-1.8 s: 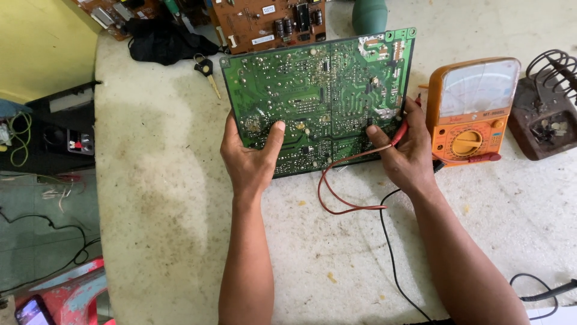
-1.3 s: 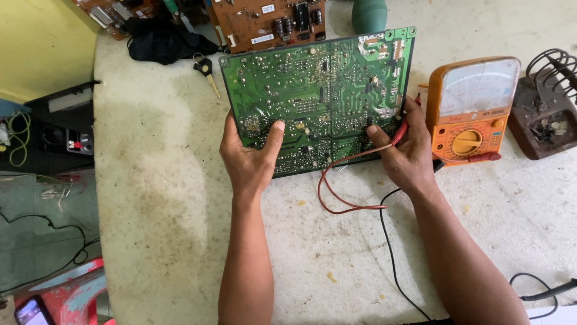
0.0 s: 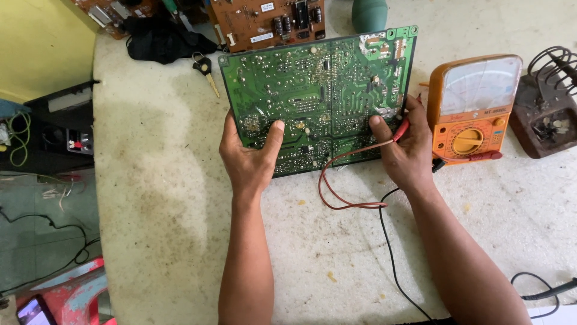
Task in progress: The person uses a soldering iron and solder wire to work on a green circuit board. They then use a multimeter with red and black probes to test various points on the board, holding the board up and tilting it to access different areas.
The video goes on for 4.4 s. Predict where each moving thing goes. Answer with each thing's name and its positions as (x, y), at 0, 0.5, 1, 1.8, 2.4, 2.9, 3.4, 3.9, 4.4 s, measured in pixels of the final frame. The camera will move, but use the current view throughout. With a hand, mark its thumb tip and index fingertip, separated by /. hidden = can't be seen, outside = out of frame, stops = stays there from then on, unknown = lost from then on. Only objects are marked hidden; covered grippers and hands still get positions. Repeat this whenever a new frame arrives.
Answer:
right hand: (374, 121)/(391, 98) (371, 127)/(392, 96) (371, 131)/(392, 96) (373, 127)/(393, 95) (374, 121)/(392, 96) (371, 126)/(393, 95) (369, 131)/(393, 94) (369, 128)/(393, 97) (367, 134)/(392, 96)

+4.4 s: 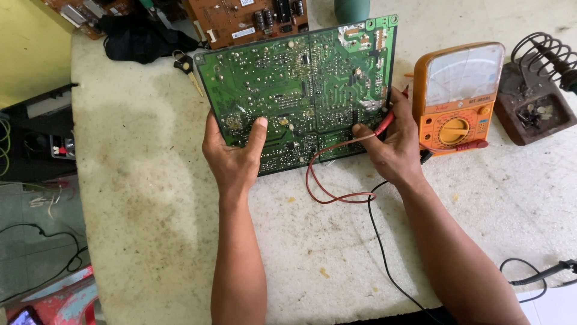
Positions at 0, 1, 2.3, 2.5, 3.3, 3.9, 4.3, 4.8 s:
green circuit board: (298, 97) (299, 96) (294, 93) (295, 93) (286, 85) stops
red multimeter probe: (387, 120) (388, 119) (386, 119) (385, 119) (405, 110) (412, 111) (400, 122) (402, 124)
left hand: (261, 119)/(233, 96) (261, 120)/(230, 94) (256, 117)/(229, 95) (258, 116)/(233, 96) (231, 98)/(225, 93) (229, 95)/(225, 92) (234, 96)/(228, 94) (234, 96)/(227, 91)
right hand: (353, 129)/(376, 88) (355, 124)/(378, 86) (351, 125)/(377, 83) (351, 125)/(378, 82) (418, 107)/(406, 87) (425, 114)/(410, 89) (390, 118)/(387, 105) (391, 118)/(384, 105)

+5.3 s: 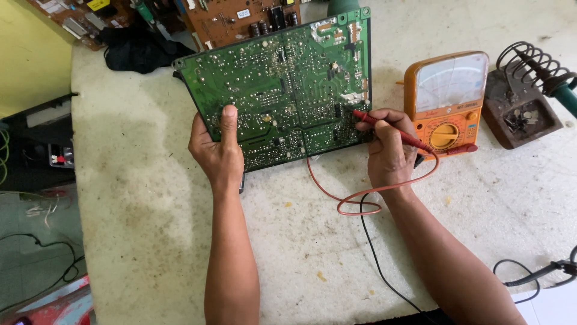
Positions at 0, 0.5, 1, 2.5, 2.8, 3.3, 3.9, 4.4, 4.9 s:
green circuit board: (281, 91) (281, 89) (280, 89) (283, 88) (283, 87) (282, 89) (281, 87) (274, 89) (289, 61)
red multimeter probe: (392, 131) (394, 132) (394, 132) (402, 136) (400, 135) (399, 135) (408, 132) (399, 127) (411, 128)
left hand: (230, 106)/(223, 99) (229, 104)/(222, 99) (228, 104)/(223, 99) (230, 102)/(223, 95) (231, 104)/(223, 96) (229, 105)/(222, 96) (229, 102)/(224, 98) (211, 110)/(205, 102) (218, 165)/(205, 121)
right hand: (380, 122)/(373, 112) (382, 124)/(376, 115) (381, 124)/(374, 115) (382, 127)/(378, 120) (379, 128)/(377, 120) (377, 126)/(374, 121) (399, 123)/(399, 114) (368, 122)/(390, 90) (385, 111)/(402, 91)

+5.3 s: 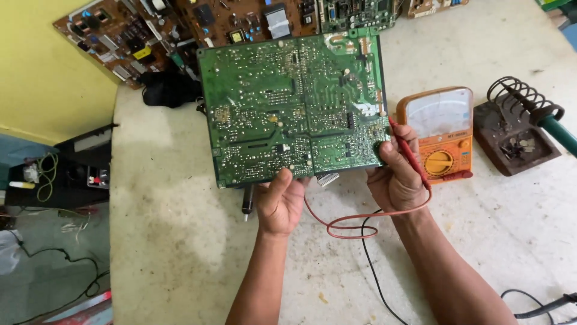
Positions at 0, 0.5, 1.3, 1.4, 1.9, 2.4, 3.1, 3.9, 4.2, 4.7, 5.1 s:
green circuit board: (294, 107) (258, 104) (245, 105) (246, 105) (247, 104) (248, 105) (271, 91) (280, 113) (283, 114) (284, 110) (287, 109)
red multimeter probe: (409, 153) (384, 162) (374, 176) (374, 175) (373, 174) (373, 173) (350, 182) (349, 200) (372, 188) (378, 172) (366, 177)
left hand: (279, 179)/(266, 159) (257, 177)/(239, 155) (254, 175)/(230, 146) (255, 174)/(232, 147) (257, 175)/(235, 150) (260, 176)/(238, 152) (255, 121)/(232, 86) (222, 98)/(210, 64) (227, 98)/(214, 67) (224, 97)/(221, 66) (230, 95)/(227, 63)
right hand: (387, 144)/(399, 131) (368, 156)/(365, 131) (341, 166)/(351, 138) (341, 166)/(351, 138) (341, 164)/(351, 135) (341, 164)/(350, 134) (320, 183)/(332, 147) (331, 196)/(318, 193) (357, 184)/(339, 170) (368, 172)/(364, 160) (356, 175)/(358, 165)

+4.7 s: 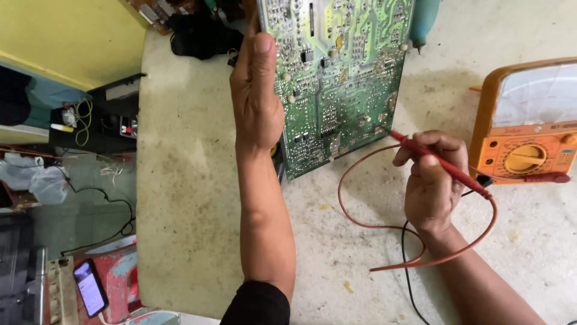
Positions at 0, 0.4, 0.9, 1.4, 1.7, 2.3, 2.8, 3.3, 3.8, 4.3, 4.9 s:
green circuit board: (335, 72) (340, 71) (346, 69) (351, 67) (356, 65) (356, 64) (358, 65) (361, 63) (343, 59) (339, 70) (344, 67)
red multimeter probe: (440, 162) (423, 167) (424, 166) (426, 164) (427, 164) (427, 158) (431, 155) (432, 156) (453, 132) (439, 153) (439, 154)
left hand: (262, 49)/(260, 5) (270, 46)/(268, 0) (272, 48)/(274, 4) (278, 54)/(270, 3) (282, 52)/outside (277, 56)/(289, 7) (275, 56)/(286, 6) (280, 58)/(290, 7) (264, 52)/(267, 3) (254, 46)/(259, 31) (263, 42)/(264, 16)
right hand: (426, 160)/(424, 145) (411, 162)/(414, 151) (415, 160)/(416, 151) (417, 158)/(418, 148) (419, 158)/(420, 148) (419, 151)/(419, 144) (423, 148)/(425, 142) (425, 148)/(425, 142) (440, 126)/(442, 100) (420, 127)/(409, 119) (422, 128)/(412, 119)

